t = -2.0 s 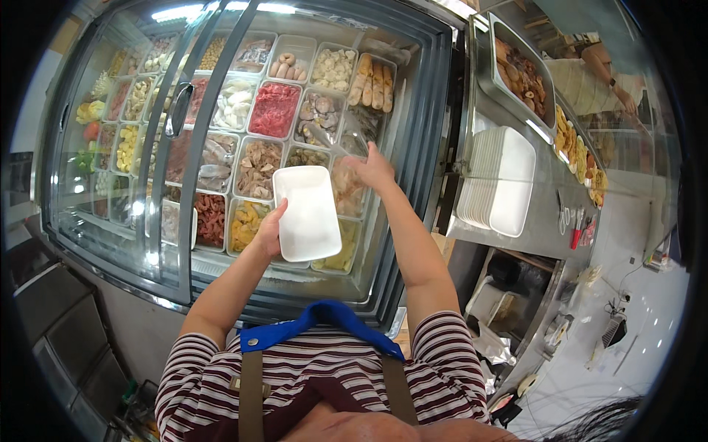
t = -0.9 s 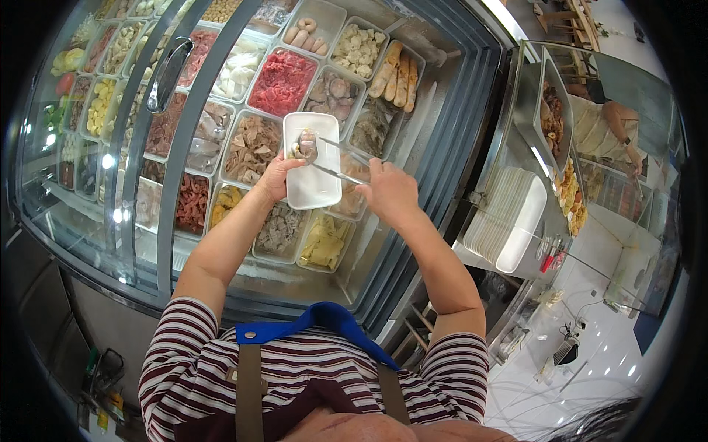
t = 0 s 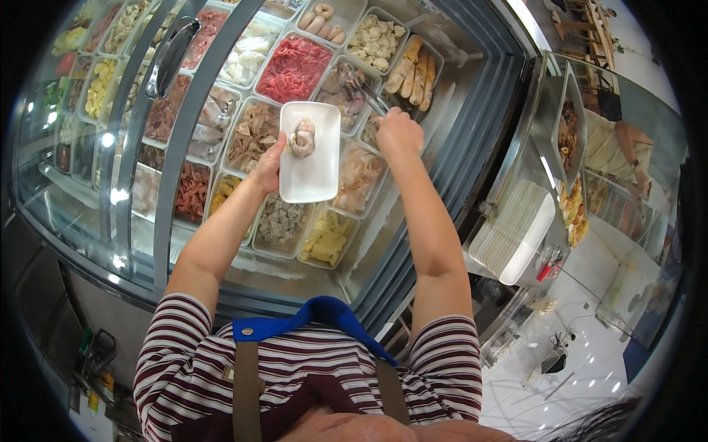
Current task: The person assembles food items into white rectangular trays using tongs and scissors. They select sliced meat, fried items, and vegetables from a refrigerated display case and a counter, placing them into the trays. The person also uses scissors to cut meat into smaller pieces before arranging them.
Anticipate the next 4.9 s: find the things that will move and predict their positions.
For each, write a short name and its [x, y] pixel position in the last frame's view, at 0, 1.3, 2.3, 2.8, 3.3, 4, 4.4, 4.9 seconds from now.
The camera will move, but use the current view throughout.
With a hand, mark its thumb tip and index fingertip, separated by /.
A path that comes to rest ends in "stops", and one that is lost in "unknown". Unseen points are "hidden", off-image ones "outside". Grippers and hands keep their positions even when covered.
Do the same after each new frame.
white rectangular tray: [309, 152] [294, 157] [286, 162] [286, 161] [291, 166] [296, 164] [298, 164] [301, 158]
metal tongs: [371, 97] [378, 106] [369, 122] [364, 119] [359, 125] [356, 131] [354, 125] [363, 134]
round gray fish slice: [302, 138] [288, 153] [278, 161] [278, 160] [284, 164] [290, 163] [291, 161] [294, 157]
gray fish slice: hidden hidden [294, 136] [295, 135] [301, 140] [307, 138] [307, 138] [311, 133]
left hand: [282, 129]/[313, 137] [266, 133]/[297, 138] [254, 141]/[289, 142] [253, 141]/[289, 144] [260, 144]/[294, 147] [268, 141]/[299, 144] [269, 141]/[300, 144] [274, 135]/[306, 141]
right hand: [384, 123]/[393, 119] [393, 127]/[402, 126] [380, 140]/[390, 132] [375, 138]/[382, 136] [374, 134]/[373, 134] [379, 148]/[379, 144] [375, 141]/[377, 140] [389, 155]/[398, 153]

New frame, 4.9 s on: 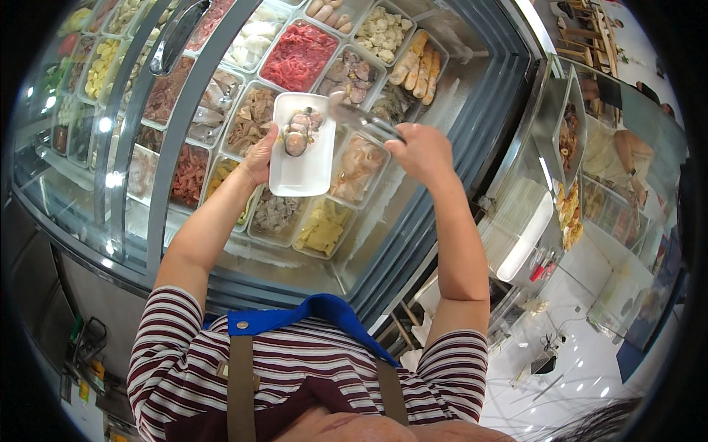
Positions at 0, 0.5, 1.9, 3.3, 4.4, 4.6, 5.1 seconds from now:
white rectangular tray: [302, 145] [295, 188] hidden hidden [43, 114] [47, 118] [60, 116]
metal tongs: [367, 123] [327, 193] hidden [93, 39] [109, 141] stops
round gray fish slice: [295, 143] [275, 168] hidden hidden [48, 89] [52, 93] [65, 91]
small gray fish slice: [299, 123] hidden hidden hidden [55, 79] [59, 85] [72, 82]
large gray fish slice: [337, 105] hidden hidden hidden [56, 90] [60, 96] [73, 92]
sliding glass lid with gray frame: [116, 83] [116, 83] [116, 83] [102, 88] [67, 125] stops
sliding glass lid with gray frame: [84, 77] [84, 77] [84, 77] [99, 95] [82, 124] stops
left hand: [276, 120]/[308, 128] [251, 155]/[298, 160] unknown
right hand: [392, 145]/[401, 144] [359, 208]/[361, 186] unknown

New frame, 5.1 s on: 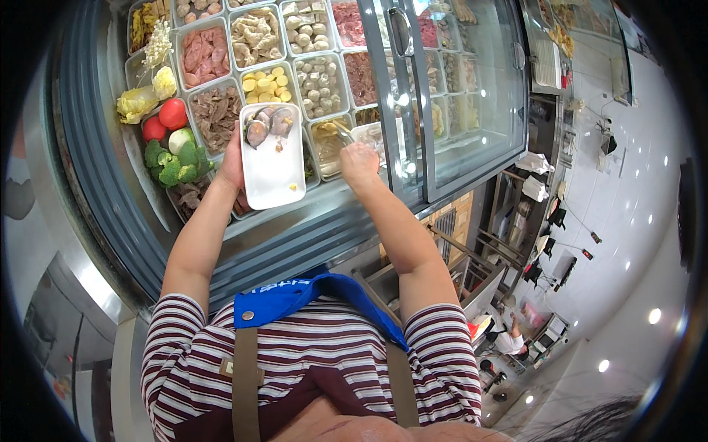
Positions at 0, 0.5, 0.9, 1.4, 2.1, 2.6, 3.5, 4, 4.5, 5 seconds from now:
white rectangular tray: [273, 156] [283, 148] [306, 143] [286, 147] [272, 150] [277, 147] [273, 143] [262, 146] [261, 151] [261, 152]
metal tongs: [345, 135] [351, 149] [324, 161] [310, 167] [334, 144] [345, 152] [315, 176] [351, 177] [350, 174] [342, 174]
round gray fish slice: [256, 133] [268, 123] [295, 118] [273, 121] [258, 127] [263, 124] [259, 118] [247, 122] [246, 128] [247, 129]
small gray fish slice: [264, 117] [276, 111] [305, 108] [284, 110] [268, 115] [272, 112] [269, 105] [257, 110] [255, 116] [256, 117]
large gray fish slice: [283, 122] [293, 116] [320, 114] [301, 116] [286, 119] [289, 115] [286, 112] [274, 115] [272, 120] [274, 121]
bunch of yellow tofu skin sticks: hidden [337, 135] [303, 148] [285, 140] [272, 145] [275, 141] [271, 142] [262, 145] [260, 150] [261, 151]
bunch of yellow tofu skin sticks: hidden hidden hidden hidden hidden [335, 137] [277, 135] [266, 138] [265, 142] [265, 144]
left hand: [239, 119]/[279, 119] [252, 110]/[289, 114] [279, 101]/[315, 107] [257, 104]/[292, 106] [243, 110]/[280, 112] [246, 108]/[283, 112] [244, 103]/[279, 106] [232, 107]/[267, 108] [232, 113]/[267, 114] [232, 114]/[266, 116]
right hand: [350, 161]/[352, 159] [356, 170]/[358, 172] [355, 192]/[360, 178] [343, 190]/[345, 177] [339, 165]/[340, 166] [349, 171]/[353, 173] [350, 194]/[353, 185] [364, 180]/[368, 173] [360, 183]/[364, 174] [355, 181]/[356, 175]

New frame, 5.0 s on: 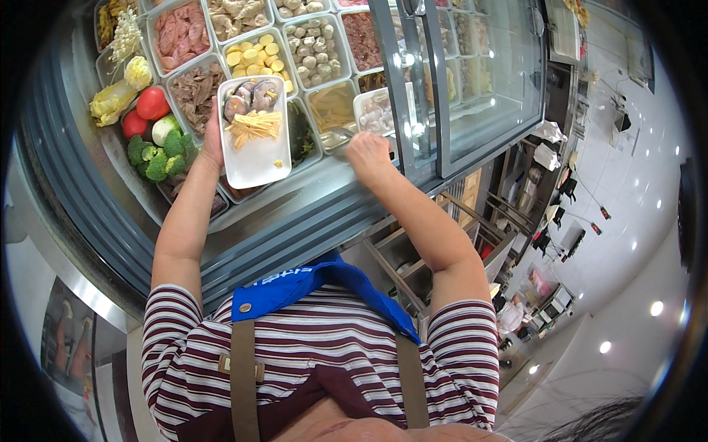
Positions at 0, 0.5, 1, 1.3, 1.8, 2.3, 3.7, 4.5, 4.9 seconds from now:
white rectangular tray: [254, 131] [253, 132] [256, 133] [255, 134] [257, 135] [268, 125] [408, 213] [516, 127] [522, 140]
metal tongs: [347, 147] [337, 144] [335, 137] [336, 137] [334, 141] [364, 143] [521, 156] [531, 13] [518, 6]
round gray fish slice: [236, 108] [235, 109] [237, 110] [236, 109] [239, 110] [249, 101] [396, 207] [513, 129] [515, 149]
small gray fish slice: [244, 94] [243, 94] [246, 95] [245, 94] [248, 97] [258, 86] [407, 181] [514, 110] [515, 134]
large gray fish slice: [265, 96] [264, 96] [266, 97] [266, 97] [269, 99] [280, 90] [418, 171] [515, 100] [518, 119]
bunch of yellow tofu skin sticks: [253, 130] [253, 131] [254, 132] [255, 132] [257, 133] [268, 124] [408, 204] [515, 124] [520, 138]
bunch of yellow tofu skin sticks: [258, 122] [257, 123] [259, 124] [259, 124] [261, 126] [272, 116] [412, 196] [515, 118] [520, 132]
white tofu slices: hidden hidden hidden hidden [330, 142] [342, 137] [405, 223] [517, 135] [524, 144]
sliding glass lid with gray frame: [487, 62] [487, 62] [487, 62] [487, 62] [487, 62] [487, 62] [487, 62] [467, 7] [464, 21]
sliding glass lid with gray frame: [461, 67] [461, 67] [461, 67] [461, 67] [461, 67] [461, 67] [461, 67] [461, 67] [472, 32]
left hand: [217, 94]/[256, 91] [216, 96]/[256, 94] [218, 96]/[258, 95] [218, 96]/[258, 94] [222, 96]/[261, 93] [231, 87]/[272, 87] [395, 211]/[409, 165] [515, 133]/[511, 96] [516, 154]/[513, 119]
right hand: [362, 155]/[362, 147] [349, 153]/[350, 148] [347, 138]/[347, 138] [349, 140]/[349, 140] [348, 146]/[347, 144] [394, 166]/[391, 161] [521, 172]/[506, 167] [528, 26]/[529, 28] [518, 21]/[518, 23]

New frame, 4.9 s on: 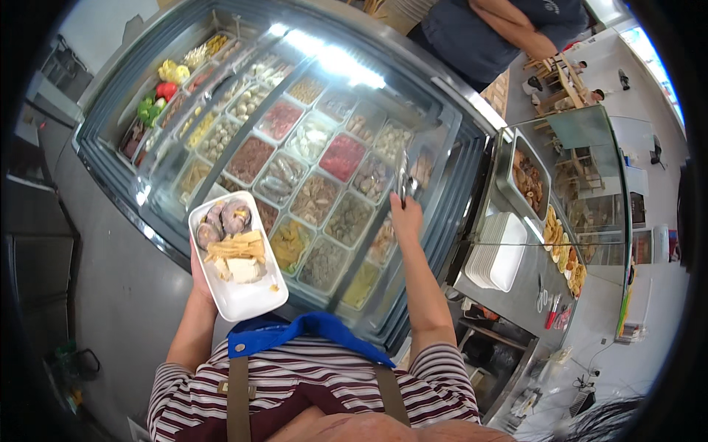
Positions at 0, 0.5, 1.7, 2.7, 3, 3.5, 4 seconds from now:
white rectangular tray: [238, 256] [229, 262] [228, 272] [236, 278] [232, 273] [241, 218] [237, 236]
metal tongs: [402, 179] [298, 113] [318, 239] [294, 222] [294, 207] [323, 201] [322, 226]
round gray fish slice: [207, 235] [201, 244] [198, 264] hidden hidden hidden hidden
small gray fish slice: [216, 218] [205, 227] [199, 246] [207, 250] [204, 246] hidden hidden
large gray fish slice: [236, 217] [227, 224] [217, 240] [227, 246] [223, 242] [225, 185] [222, 206]
bunch of yellow tofu skin sticks: [234, 249] [228, 258] [226, 269] [238, 277] [233, 270] [236, 209] [232, 226]
bunch of yellow tofu skin sticks: [238, 242] [229, 252] [227, 262] [239, 270] [234, 264] [237, 203] [234, 221]
white tofu slices: [243, 270] [239, 275] [236, 287] [250, 293] [244, 286] [251, 219] [246, 238]
bunch of golden fried strips: hidden hidden hidden hidden [280, 222] [274, 215] [248, 265]
sliding glass lid with gray frame: [315, 171] [251, 159] [217, 157] stops
sliding glass lid with gray frame: [277, 149] [199, 138] stops
left hand: [195, 226]/[227, 209] [195, 235]/[223, 219] [198, 260]/[217, 246] [202, 271]/[226, 257] [200, 259]/[224, 241] [197, 209]/[223, 184] [200, 226]/[221, 205]
right hand: [391, 196]/[400, 207] [297, 139]/[307, 149] [326, 257]/[338, 252] [304, 219]/[305, 214] [316, 208]/[316, 203] [345, 212]/[351, 191] [341, 235]/[353, 214]

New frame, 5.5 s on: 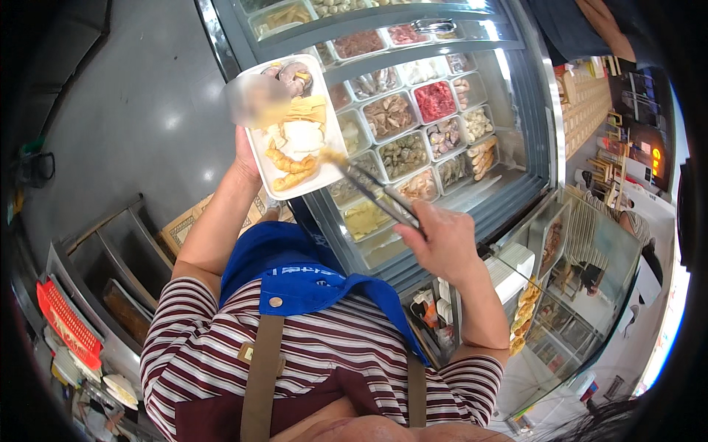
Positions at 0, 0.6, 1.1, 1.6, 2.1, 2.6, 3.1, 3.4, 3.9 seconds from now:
white rectangular tray: [290, 126] [248, 140] [232, 153] [236, 154] [236, 153] [237, 152] [277, 117] [273, 124] [230, 149]
metal tongs: [378, 196] [404, 166] [351, 148] [352, 145] [359, 143] [369, 136] [372, 187] [353, 197] [370, 233]
round gray fish slice: hidden [210, 119] hidden hidden hidden hidden hidden hidden [193, 130]
large gray fish slice: [294, 80] [244, 95] [222, 109] [225, 110] [226, 110] [229, 107] [273, 70] [270, 77] [224, 103]
bunch of yellow tofu skin sticks: [293, 113] [246, 127] [229, 141] [235, 142] [235, 142] [236, 140] [276, 100] [273, 108] [227, 133]
bunch of yellow tofu skin sticks: [299, 106] [251, 120] [233, 135] [237, 136] [238, 135] [240, 133] [281, 93] [278, 101] [231, 125]
white tofu slices: [302, 136] [255, 151] [236, 165] [240, 166] [240, 167] [243, 165] [290, 120] [286, 128] [238, 153]
bunch of golden fried strips: [290, 169] [251, 186] [237, 197] [241, 198] [242, 198] [244, 198] [281, 162] [275, 171] [236, 193]
golden fried piece: [333, 158] [281, 168] [264, 179] [268, 181] [269, 181] [272, 179] [311, 140] [306, 148] [265, 170]
golden fried piece: hidden hidden hidden hidden hidden [347, 127] [298, 147] [297, 167] [253, 191]
left hand: [255, 94]/[294, 82] [210, 122]/[245, 106] [194, 140]/[224, 123] [196, 140]/[231, 124] [195, 139]/[230, 122] [196, 131]/[229, 112] [225, 87]/[280, 69] [228, 93]/[280, 77] [191, 126]/[236, 106]
right hand: [397, 225]/[415, 214] [411, 195]/[427, 186] [368, 161]/[370, 155] [369, 152]/[370, 147] [376, 152]/[378, 147] [385, 150]/[388, 148] [397, 213]/[415, 193] [388, 232]/[405, 204] [378, 260]/[388, 250]

